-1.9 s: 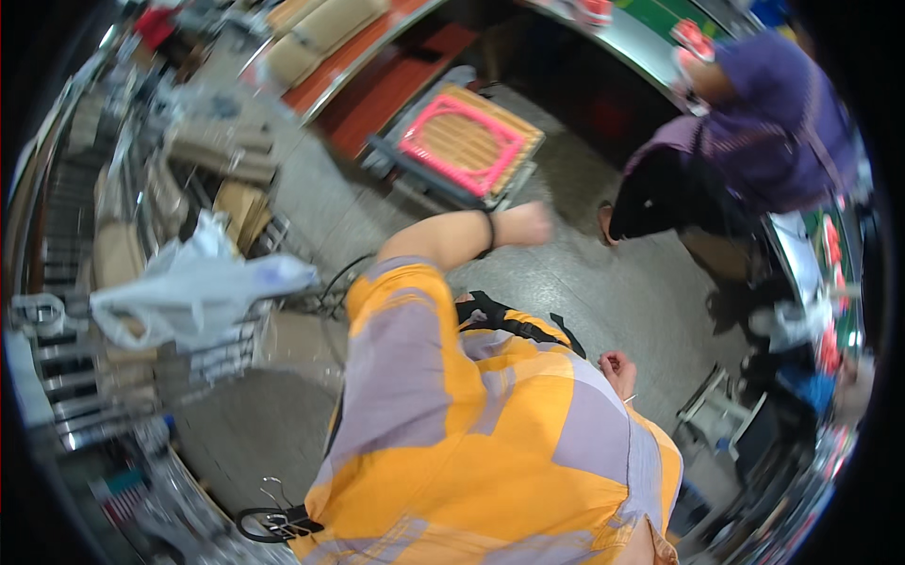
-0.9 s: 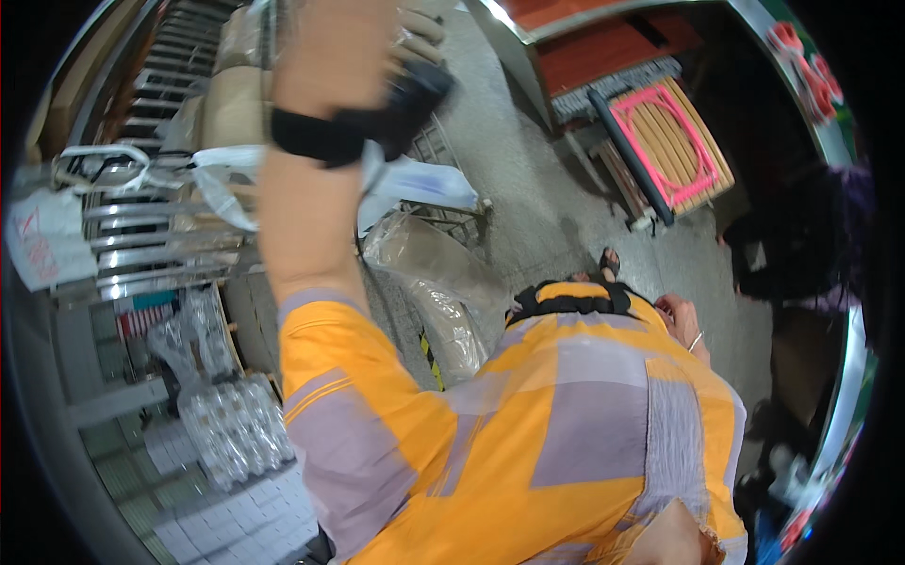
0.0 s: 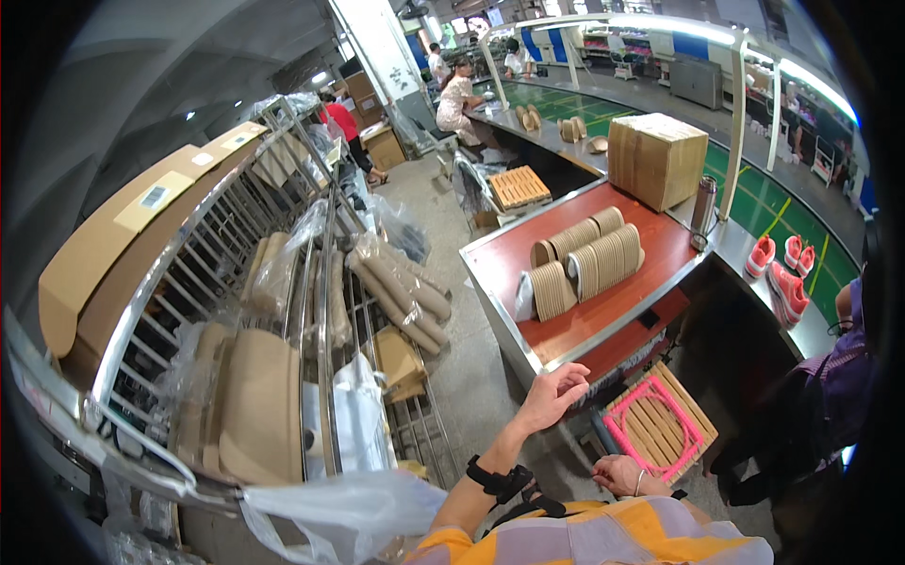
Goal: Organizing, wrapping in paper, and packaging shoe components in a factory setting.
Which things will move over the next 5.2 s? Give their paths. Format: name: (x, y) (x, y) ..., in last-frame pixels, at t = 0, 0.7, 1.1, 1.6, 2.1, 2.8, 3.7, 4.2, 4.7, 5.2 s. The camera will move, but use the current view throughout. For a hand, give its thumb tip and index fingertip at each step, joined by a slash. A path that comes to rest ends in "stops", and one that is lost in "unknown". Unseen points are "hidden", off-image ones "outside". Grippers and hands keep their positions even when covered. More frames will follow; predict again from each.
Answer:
white tissue paper sheet: hidden hidden hidden (487, 262) (487, 262) (487, 262) (494, 282) (432, 244) (415, 206) (420, 176)
left hand: (586, 386)/(586, 372) (502, 318)/(506, 317) (455, 184)/(448, 169) (344, 164)/(349, 135) (379, 144)/(372, 131) (435, 302)/(435, 299) (429, 289)/(427, 286) (433, 272)/(427, 264) (421, 223)/(422, 218) (419, 186)/(419, 187)
right hand: (597, 476)/(599, 472) (545, 394)/(546, 390) (546, 335)/(543, 325) (473, 235)/(468, 228) (456, 223)/(455, 220) (475, 276)/(476, 277) (497, 309)/(501, 305) (444, 267)/(446, 266) (427, 219)/(429, 220) (431, 169)/(434, 171)

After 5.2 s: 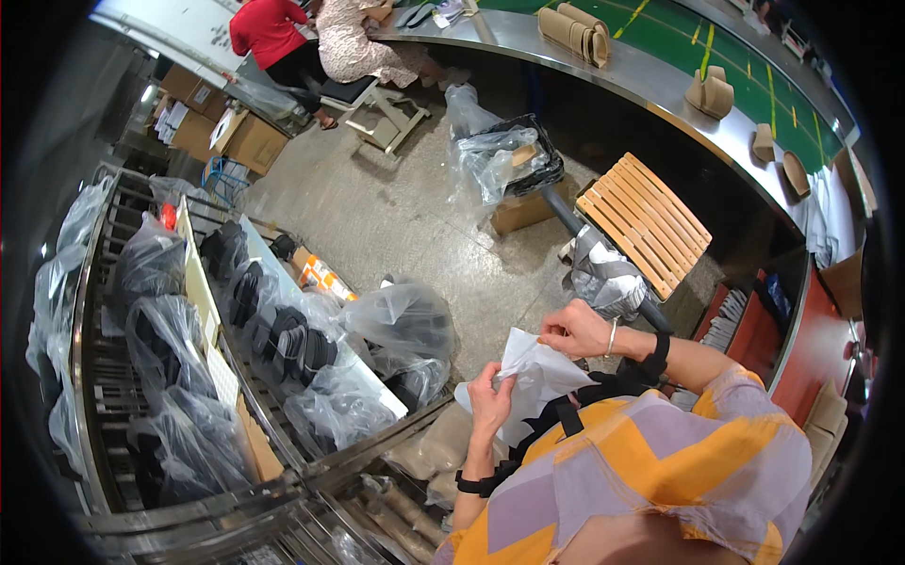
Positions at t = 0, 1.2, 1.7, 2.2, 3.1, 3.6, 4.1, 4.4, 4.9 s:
white tissue paper sheet: (529, 379) (421, 239) (427, 225) (416, 214) (425, 214) (424, 215) (420, 196) (416, 191) (410, 196)
brown cardboard shoe insert: (523, 155) (523, 155) (523, 155) (540, 180) (486, 129) (463, 122) (463, 122) (463, 122) (464, 113)
crumpled clear plastic bag: (488, 167) (488, 167) (499, 184) (487, 214) (495, 192) (491, 164) (490, 157) stops
left hand: (514, 374)/(508, 369) (409, 252)/(405, 258) (415, 251)/(412, 262) (406, 241)/(402, 248) (411, 239)/(410, 242) (413, 243)/(410, 248) (414, 237)/(410, 243) (416, 234)/(406, 247) (413, 246)/(408, 254)
right hand: (546, 338)/(551, 336) (508, 176)/(510, 173) (479, 199)/(472, 192) (530, 197)/(534, 196) (507, 194)/(508, 193) (501, 177)/(500, 174) (508, 124)/(503, 127) (489, 144)/(481, 136) (466, 114)/(467, 116)

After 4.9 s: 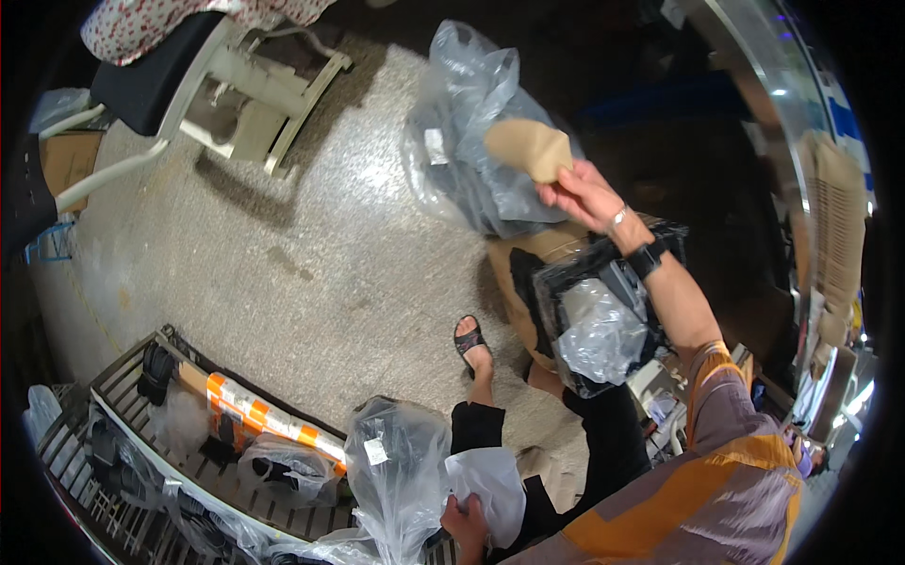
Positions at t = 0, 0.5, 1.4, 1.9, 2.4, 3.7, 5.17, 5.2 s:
white tissue paper sheet: (488, 492) (492, 447) (498, 337) (519, 351) (647, 416) (836, 200) stops
brown cardboard shoe insert: (530, 147) (616, 311) stops
brown cardboard shoe insert: hidden hidden (645, 193) (679, 203) (791, 357) (834, 247) hidden hidden
left hand: (473, 496)/(465, 504) (481, 440)/(472, 437) (499, 338)/(490, 338) (505, 356)/(489, 348) (646, 413)/(635, 392) (831, 186)/(846, 164) (836, 184)/(848, 166) (840, 186)/(852, 169)
right hand: (559, 177)/(543, 166) (682, 349)/(681, 323) (637, 206)/(646, 177) (678, 215)/(684, 210) (782, 379)/(799, 358) (832, 255)/(837, 235) (833, 241)/(845, 231) (832, 241)/(845, 230)

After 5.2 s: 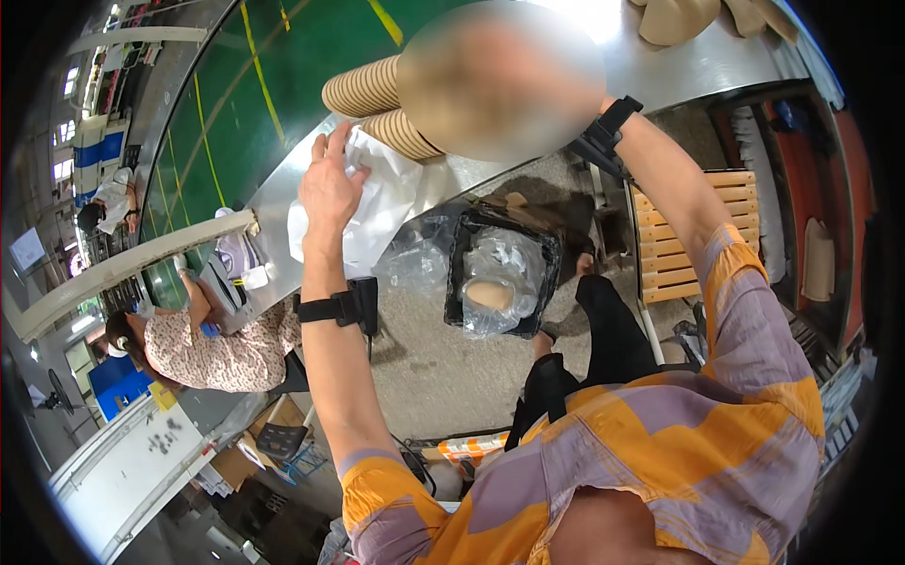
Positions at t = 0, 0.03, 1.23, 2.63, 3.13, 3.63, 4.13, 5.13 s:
white tissue paper sheet: (365, 201) (364, 203) (641, 298) hidden (647, 283) (623, 285) stops
crumpled white paper scraps: hidden hidden hidden (484, 262) (496, 257) (507, 253) (517, 249) (493, 258)
left hand: (365, 172)/(346, 128) (361, 173)/(343, 130) (480, 360)/(484, 333) (510, 306)/(510, 301) (521, 280)/(502, 265) (531, 265)/(528, 264) (518, 257)/(512, 252) (512, 280)/(479, 271)
right hand: (480, 71)/(469, 31) (481, 71)/(468, 31) (660, 276)/(644, 256) (694, 252)/(694, 230) (670, 259)/(661, 242) (642, 271)/(637, 249) (638, 271)/(627, 249) (640, 273)/(629, 253)

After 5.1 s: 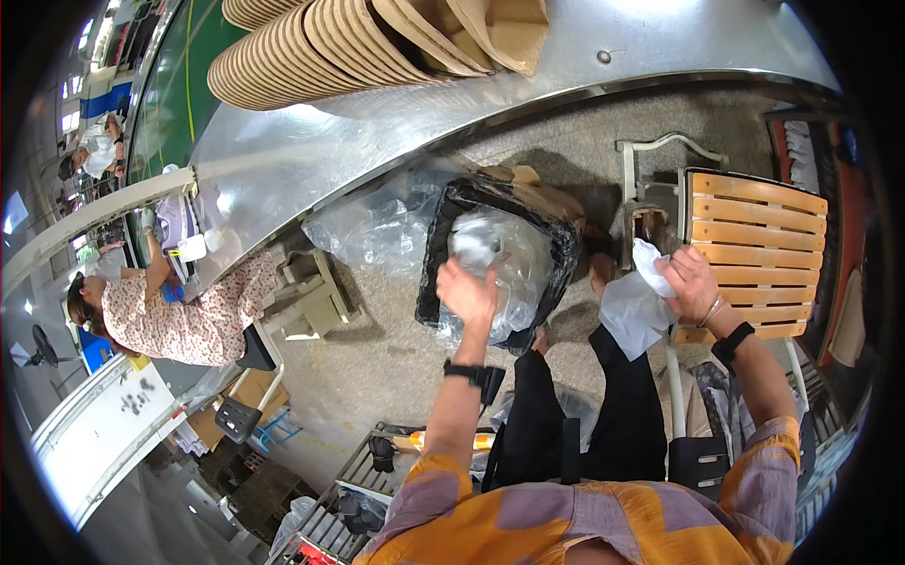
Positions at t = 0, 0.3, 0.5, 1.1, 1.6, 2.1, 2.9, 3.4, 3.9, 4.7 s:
white tissue paper sheet: (638, 304) (626, 304) (634, 299) (607, 326) outside (558, 498) (559, 478) (560, 474) (554, 480) (584, 495)
crumpled clear plastic bag: (495, 282) (469, 263) (501, 296) stops
cardboard bin with black liner: (499, 258) (499, 258) (499, 258) (496, 273) (501, 269) (492, 261) (497, 258) (489, 259) (481, 251) (507, 270)
crumpled white paper scraps: (477, 240) (491, 245) (499, 217) (478, 204) (454, 189) (471, 203) (474, 221) (463, 217) hidden hidden
left hand: (498, 273)/(456, 256) (524, 261)/(507, 250) (518, 249)/(509, 242) (502, 261)/(473, 224) (481, 229)/(463, 203) (472, 221)/(465, 204) (478, 224)/(471, 217) (475, 231)/(468, 222) (464, 240)/(462, 232) (466, 244)/(464, 218)
right hand: (670, 292)/(661, 263) (667, 292)/(657, 263) (662, 289)/(650, 259) (646, 305)/(639, 271) (599, 564)/outside (577, 509)/(589, 492) (580, 483)/(594, 470) (579, 481)/(594, 468) (571, 485)/(588, 475) (599, 502)/(616, 494)

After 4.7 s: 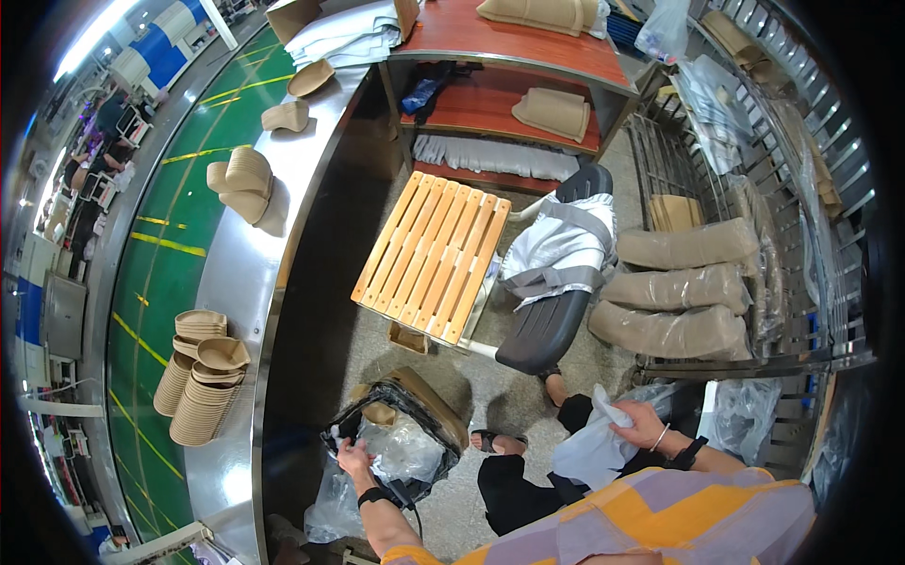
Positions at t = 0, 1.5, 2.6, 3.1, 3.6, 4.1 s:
white tissue paper sheet: (595, 444) (621, 416) (630, 100) (543, 28) outside outside
left hand: (357, 450)/(343, 441) (319, 463)/(345, 446) (677, 37)/(668, 22) (542, 47)/(525, 34) (339, 1)/(319, 10) (418, 1)/(411, 9)
right hand: (610, 428)/(610, 409) (637, 398)/(635, 379) (650, 114)/(651, 98) (564, 26)/(538, 10) (539, 42)/(529, 34) (438, 5)/outside

